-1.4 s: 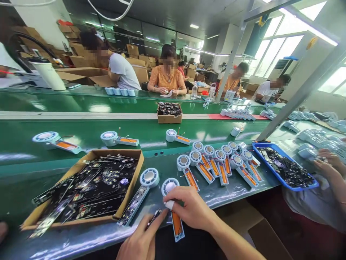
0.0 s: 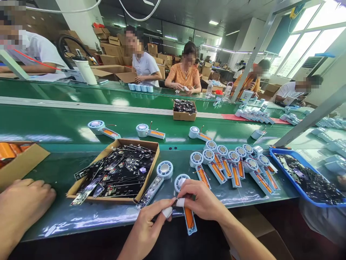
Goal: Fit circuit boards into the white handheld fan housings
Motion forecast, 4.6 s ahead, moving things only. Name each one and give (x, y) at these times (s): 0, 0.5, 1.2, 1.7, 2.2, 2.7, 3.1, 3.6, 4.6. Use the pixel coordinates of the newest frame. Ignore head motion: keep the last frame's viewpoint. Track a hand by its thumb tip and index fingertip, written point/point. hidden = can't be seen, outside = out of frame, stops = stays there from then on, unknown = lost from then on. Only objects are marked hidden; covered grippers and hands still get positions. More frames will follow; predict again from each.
pale blue handheld fan housing with orange battery: (186, 201) (186, 201) (188, 213) (176, 197) (178, 202) (181, 200) (178, 197) (180, 192) (179, 191)
narrow black circuit board: (165, 209) (168, 206) (188, 215) (198, 197) (189, 220) (190, 206) (194, 208) (189, 201) (183, 202)
left hand: (170, 206)/(179, 202) (172, 202)/(177, 196) (194, 213)/(194, 206) (178, 194)/(174, 187) (179, 196)/(178, 191) (182, 202)/(178, 190) (179, 195)/(177, 190) (178, 191)/(176, 183) (176, 190)/(174, 186)
right hand: (177, 200)/(176, 205) (182, 193)/(178, 198) (184, 219)/(183, 223) (191, 201)/(189, 184) (181, 233)/(187, 236) (186, 204)/(190, 219) (193, 213)/(190, 195) (193, 209)/(189, 188) (187, 216)/(185, 185)

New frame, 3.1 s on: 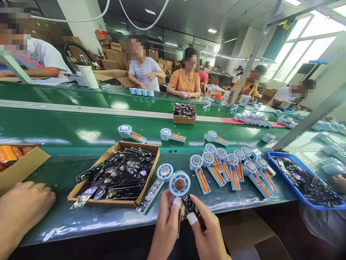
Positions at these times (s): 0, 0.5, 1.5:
narrow black circuit board: (194, 211) (188, 204) (183, 205)
right hand: (193, 216)/(190, 197) (192, 212)/(189, 190) (186, 219)/(184, 187)

